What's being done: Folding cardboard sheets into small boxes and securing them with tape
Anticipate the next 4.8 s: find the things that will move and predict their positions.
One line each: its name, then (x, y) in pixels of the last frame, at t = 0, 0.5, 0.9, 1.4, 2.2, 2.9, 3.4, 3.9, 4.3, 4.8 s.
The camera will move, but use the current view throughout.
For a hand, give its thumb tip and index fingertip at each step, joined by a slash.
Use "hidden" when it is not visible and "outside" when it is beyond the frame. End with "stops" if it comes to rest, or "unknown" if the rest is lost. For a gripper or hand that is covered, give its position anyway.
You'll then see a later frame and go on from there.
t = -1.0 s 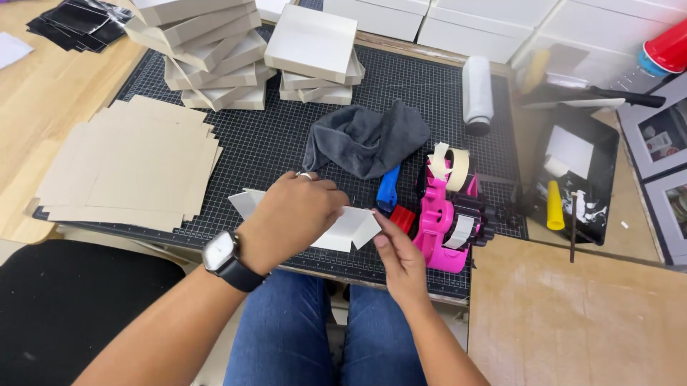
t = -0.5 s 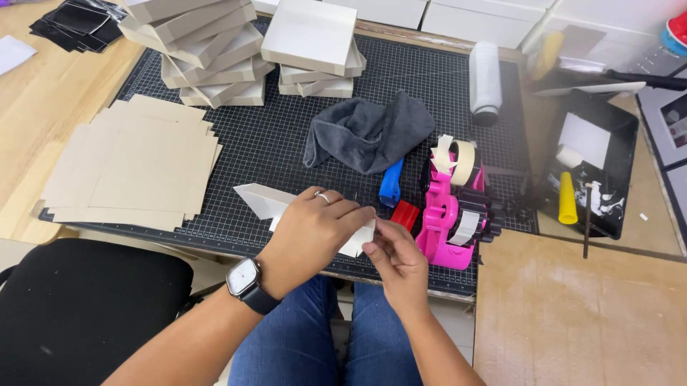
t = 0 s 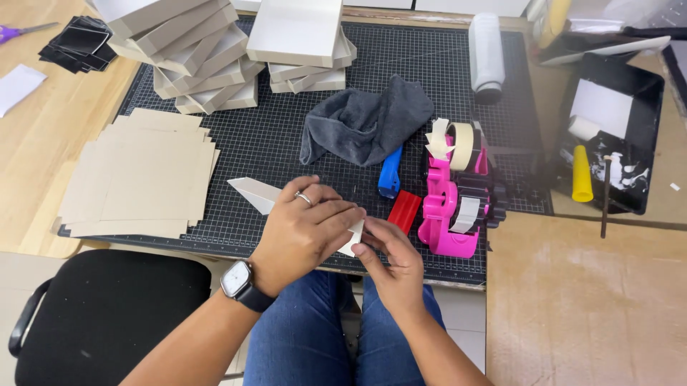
left hand: (364, 224)/(361, 214) (367, 224)/(366, 213) (365, 231)/(371, 216) (365, 232)/(373, 216) (359, 236)/(369, 216) (356, 235)/(369, 215) (354, 243)/(360, 214) (357, 248)/(359, 219) stops
right hand: (354, 246)/(365, 221) (357, 247)/(365, 220) (348, 246)/(364, 223) (349, 244)/(365, 223) (347, 246)/(363, 225) (347, 246)/(364, 224) (347, 243)/(361, 221) (347, 247)/(361, 221) (424, 255)/(417, 257) (466, 213)/(479, 210)

